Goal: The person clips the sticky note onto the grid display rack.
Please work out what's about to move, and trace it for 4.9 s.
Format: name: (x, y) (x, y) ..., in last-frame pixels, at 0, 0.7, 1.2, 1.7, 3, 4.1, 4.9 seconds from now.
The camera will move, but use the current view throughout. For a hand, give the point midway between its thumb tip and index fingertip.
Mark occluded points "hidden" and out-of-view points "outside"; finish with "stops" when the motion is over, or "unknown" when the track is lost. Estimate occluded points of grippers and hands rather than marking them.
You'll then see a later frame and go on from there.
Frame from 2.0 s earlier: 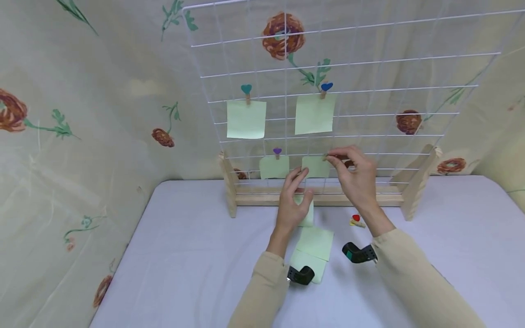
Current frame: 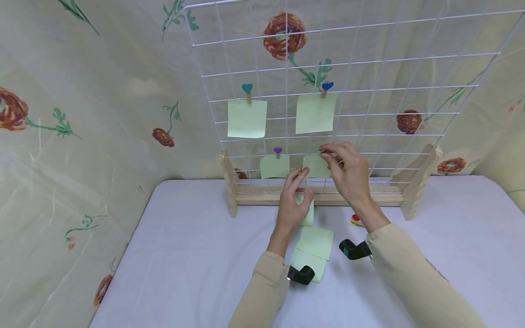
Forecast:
left hand: (318, 178) (317, 179) (317, 179) (311, 182) (317, 198) (322, 207) (323, 213)
right hand: (328, 152) (327, 154) (329, 154) (334, 156) (348, 207) (359, 226) (383, 223)

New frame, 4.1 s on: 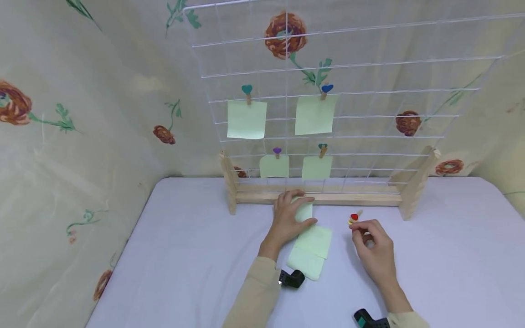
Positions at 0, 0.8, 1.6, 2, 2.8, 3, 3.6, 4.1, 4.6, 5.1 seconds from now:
light green sticky note: (304, 212) (303, 211) (300, 208) (289, 200) (297, 205) (300, 205) (305, 206) (307, 205) (325, 203) (346, 191)
dark green heart clothespin: hidden (377, 253) (377, 253) (377, 253) (383, 243) (387, 236) (394, 237) (397, 236) (387, 232) (391, 228)
left hand: (321, 206) (322, 212) (316, 199) (304, 190) (306, 197) (307, 196) (314, 199) (310, 197) (321, 196) (337, 190)
right hand: (357, 225) (380, 223) (383, 225) (383, 232) (379, 236) (387, 229) (390, 229) (393, 229) (385, 226) (392, 219)

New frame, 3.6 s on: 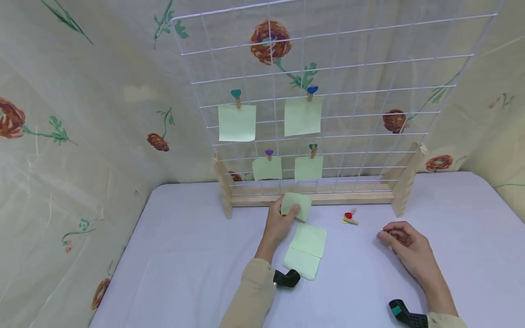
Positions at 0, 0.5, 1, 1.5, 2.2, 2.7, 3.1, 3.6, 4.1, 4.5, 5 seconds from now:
light green sticky note: (296, 206) (298, 205) (314, 202) (332, 190) (340, 175) (339, 167) (342, 162) (345, 151) (349, 144) (349, 136) (348, 132)
dark green heart clothespin: (387, 233) (390, 232) (380, 229) (384, 225) (382, 196) (381, 177) (378, 168) (380, 153) (379, 142) (380, 135) (380, 124)
left hand: (307, 199) (304, 198) (314, 196) (329, 189) (336, 178) (334, 172) (339, 167) (342, 159) (343, 152) (344, 146) (345, 143)
right hand: (383, 226) (386, 226) (378, 223) (385, 216) (386, 192) (387, 175) (391, 170) (390, 156) (394, 146) (394, 139) (395, 128)

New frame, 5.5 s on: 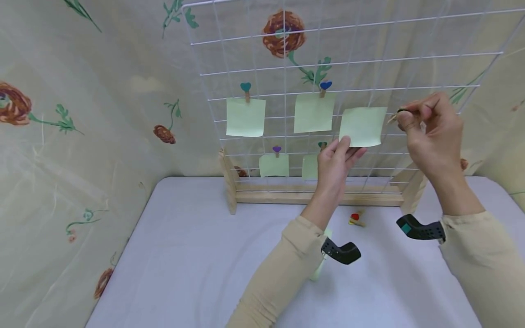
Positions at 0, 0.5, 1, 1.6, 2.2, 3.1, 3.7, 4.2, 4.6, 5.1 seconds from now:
light green sticky note: (363, 127) (367, 122) (370, 115) stops
dark green heart clothespin: (395, 116) (398, 103) (398, 92) (396, 85) (386, 86) (380, 85) stops
left hand: (356, 137) (361, 133) (362, 126) stops
right hand: (406, 121) (410, 111) (412, 98) (409, 93) (406, 101) (400, 102) (397, 102) (397, 103) (394, 102) (386, 89)

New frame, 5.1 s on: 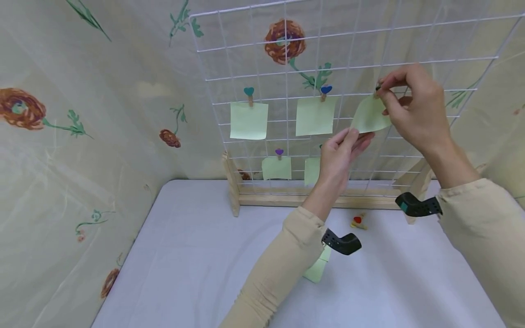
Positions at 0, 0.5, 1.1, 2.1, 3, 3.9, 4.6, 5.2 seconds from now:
left hand: (363, 129) (360, 132) (361, 132) (364, 132) (358, 137) (351, 150) (340, 161) (333, 172)
right hand: (384, 93) (387, 92) (387, 90) (389, 85) (393, 89) (405, 94) (409, 120) (405, 150)

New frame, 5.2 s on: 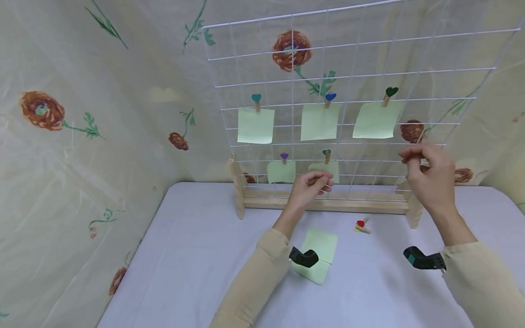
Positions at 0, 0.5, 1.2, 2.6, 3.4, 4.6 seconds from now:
light green sticky note: (321, 244) (321, 244) (321, 244) (321, 244) (317, 240) (311, 224)
left hand: (336, 176) (333, 181) (328, 192) (323, 214) (333, 237) (328, 223)
right hand: (407, 155) (398, 177) (387, 199) (373, 219) (368, 222) (367, 223)

